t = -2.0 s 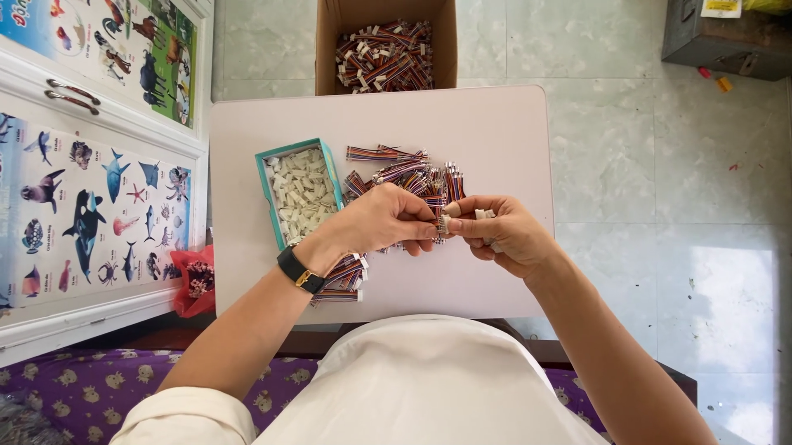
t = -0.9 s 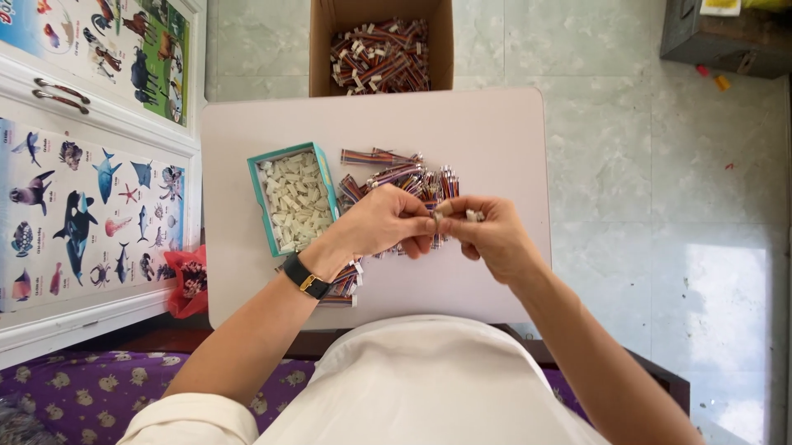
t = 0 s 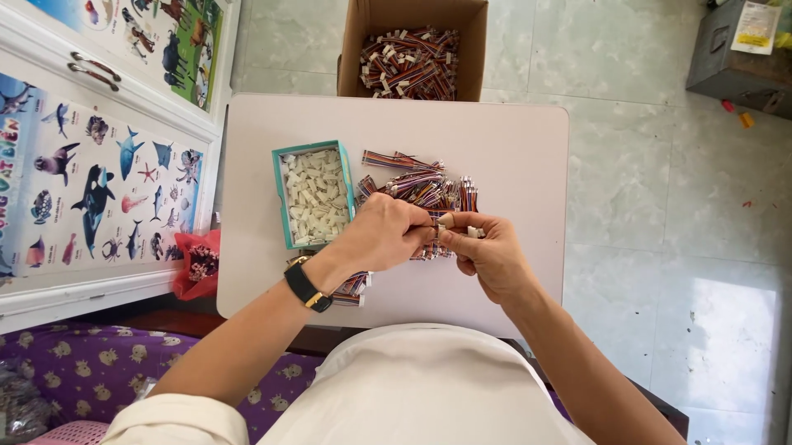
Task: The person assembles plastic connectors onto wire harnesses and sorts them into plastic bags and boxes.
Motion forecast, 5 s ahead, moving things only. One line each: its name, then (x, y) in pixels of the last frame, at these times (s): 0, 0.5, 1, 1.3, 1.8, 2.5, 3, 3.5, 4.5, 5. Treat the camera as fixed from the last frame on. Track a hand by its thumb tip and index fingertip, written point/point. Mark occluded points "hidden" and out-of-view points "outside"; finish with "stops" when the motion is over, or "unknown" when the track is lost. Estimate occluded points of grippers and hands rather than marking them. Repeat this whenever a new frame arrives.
multicolored wire harness: (432, 221) (434, 218) (360, 253) hidden hidden hidden hidden hidden hidden hidden
multicolored wire harness: hidden hidden hidden (414, 248) (424, 251) (440, 241) (460, 272) (436, 255) (438, 264) (417, 271)
handful of white plastic connectors: (475, 234) (479, 236) (467, 256) (461, 268) (451, 285) (476, 283) (521, 263) (508, 257) (498, 273) (505, 277)
left hand: (430, 233)/(425, 236) (426, 226)/(425, 216) (369, 256)/(367, 245) (407, 250)/(400, 251) (423, 246)/(413, 258) (436, 250)/(443, 253) (479, 246)/(489, 251) (454, 240)/(465, 242) (460, 267)/(464, 275) (451, 262)/(450, 272)
right hand: (441, 232)/(438, 226) (448, 215)/(444, 212) (460, 223)/(457, 246) (436, 248)/(437, 257) (436, 255)/(431, 270) (449, 262)/(447, 273) (499, 239)/(484, 243) (503, 233)/(483, 225) (471, 250)/(456, 242) (475, 250)/(461, 243)

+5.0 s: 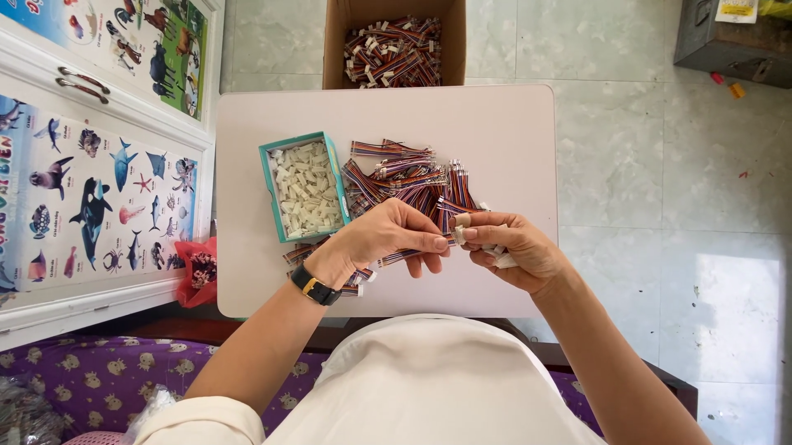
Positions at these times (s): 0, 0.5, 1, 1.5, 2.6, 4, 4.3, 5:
multicolored wire harness: (411, 252) (409, 252) (427, 243) (440, 232) (439, 217) hidden hidden hidden
multicolored wire harness: hidden hidden hidden hidden hidden (495, 212) (466, 216) (448, 250)
handful of white plastic connectors: (500, 256) (501, 257) (495, 247) (494, 242) (485, 250) hidden (501, 272) (495, 256)
left hand: (443, 241)/(444, 252) (444, 243)/(442, 252) (441, 242)/(436, 251) (440, 232)/(442, 247) (438, 226)/(431, 215) (402, 243)/(396, 238) (458, 223)/(470, 223) (462, 221)/(474, 227)
right hand: (469, 230)/(456, 225) (467, 229)/(456, 222) (456, 235)/(453, 230) (457, 225)/(453, 221) (456, 216)/(451, 213) (505, 225)/(509, 223) (477, 231)/(478, 249) (485, 211)/(469, 219)

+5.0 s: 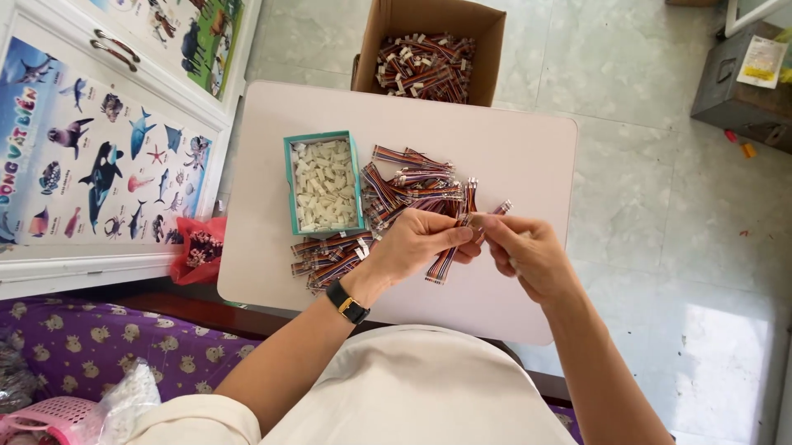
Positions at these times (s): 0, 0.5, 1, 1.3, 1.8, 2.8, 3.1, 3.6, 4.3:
multicolored wire harness: (448, 256) (433, 253) (430, 268) (429, 267) (425, 264) (420, 253) (420, 254) (432, 250) (441, 247)
handful of white plastic connectors: (492, 265) (489, 253) (490, 265) (489, 262) (492, 263) (511, 263) (510, 261) (506, 254) (495, 241)
left hand: (464, 228)/(475, 235) (453, 224)/(463, 232) (449, 256)/(457, 264) (447, 255)/(457, 263) (446, 246)/(456, 255) (451, 246)/(447, 259) (450, 248)/(445, 260) stops
right hand: (486, 220)/(469, 227) (477, 210)/(458, 212) (467, 233)/(452, 225) (472, 231)/(453, 227) (466, 237)/(455, 239) (476, 244)/(465, 238) (472, 242)/(462, 235) (465, 243)/(459, 240) (461, 244)/(458, 240)

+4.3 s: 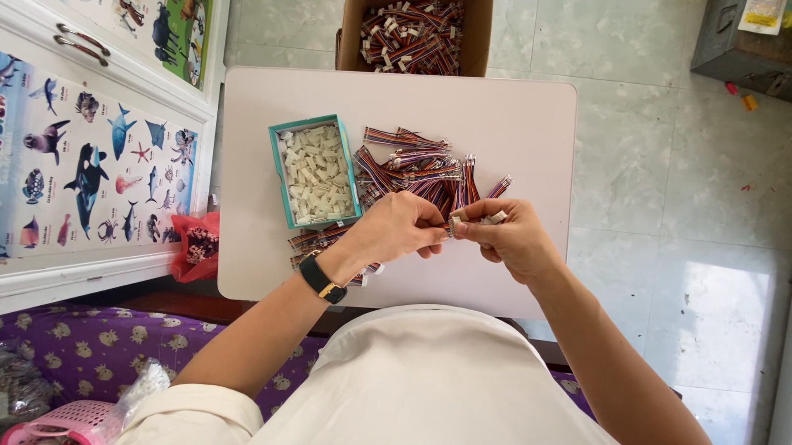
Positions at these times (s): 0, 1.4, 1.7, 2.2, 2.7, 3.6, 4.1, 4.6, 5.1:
multicolored wire harness: (439, 229) (438, 220) (440, 218) (442, 213) (439, 216) (434, 215) (434, 222) (358, 238) hidden
handful of white plastic connectors: (495, 221) (489, 224) (492, 222) (488, 236) (482, 233) (482, 225) (483, 223) (514, 245) (535, 260)
left hand: (447, 236)/(443, 241) (440, 224)/(434, 232) (442, 222)/(436, 221) (435, 224)/(428, 217) (434, 225)/(428, 220) (434, 222)/(424, 223) (436, 224)/(432, 230) (362, 239)/(357, 227) (484, 218)/(480, 207)
right hand: (459, 225)/(456, 221) (452, 224)/(450, 219) (455, 220)/(451, 218) (457, 213)/(456, 214) (451, 216)/(449, 216) (451, 219)/(447, 218) (447, 227)/(445, 224) (485, 216)/(488, 233) (525, 217)/(511, 227)

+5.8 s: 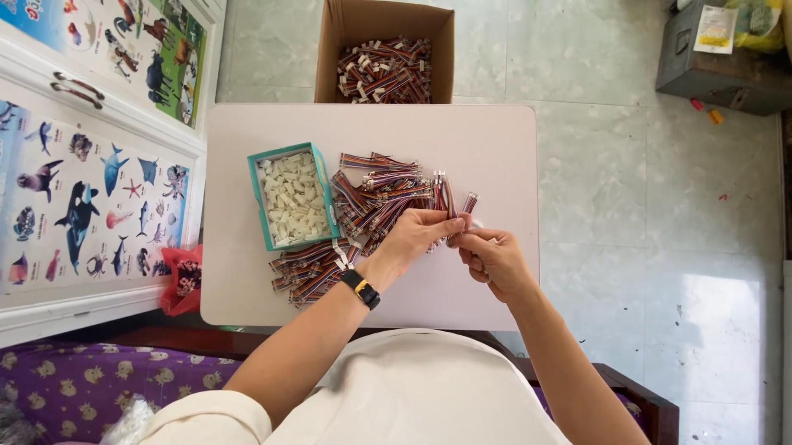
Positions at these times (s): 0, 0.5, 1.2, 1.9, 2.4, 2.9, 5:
multicolored wire harness: (450, 208) (408, 252) (348, 186) (348, 186) (348, 186) hidden hidden
handful of white plastic connectors: (500, 252) (494, 238) (453, 123) (604, 49) stops
bunch of wire harnesses with white connectors: (312, 271) (312, 271) (246, 202) (239, 211) (175, 89) outside hidden
clear plastic bag of wire harnesses: hidden hidden outside outside hidden hidden (211, 324)
left hand: (460, 220)/(468, 221) (437, 229)/(438, 242) (253, 233)/(243, 183) (249, 220)/(249, 202) (251, 134)/(243, 125) (361, 17)/(337, 46) (229, 288)/(242, 283)
right hand: (464, 234)/(456, 244) (478, 205)/(462, 212) (426, 125)/(424, 122) (407, 137)/(402, 123) (401, 201)/(397, 197) (433, 41)/(435, 39) unknown

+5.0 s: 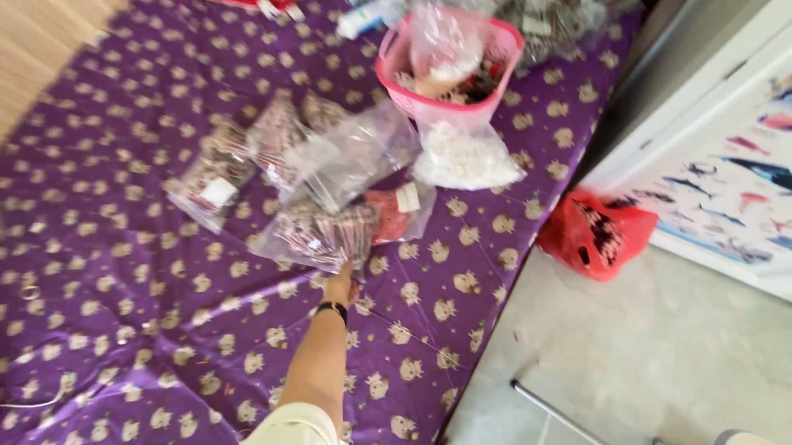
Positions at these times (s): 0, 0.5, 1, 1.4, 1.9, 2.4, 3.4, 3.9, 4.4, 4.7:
clear plastic bag of wire harnesses: (319, 235) (372, 348) (404, 403) outside (450, 404) outside outside outside hidden hidden
plastic bag of white connectors: (465, 158) (465, 158) (465, 158) (465, 158) (465, 158) (465, 158) (465, 158) (465, 158) (465, 158) (365, 221)
left hand: (353, 260)/(358, 272) (341, 333)/(341, 350) (349, 369)/(359, 373) outside (341, 408)/outside outside outside (364, 433)/(359, 430) (363, 233)/(350, 218) (367, 197)/(362, 199)

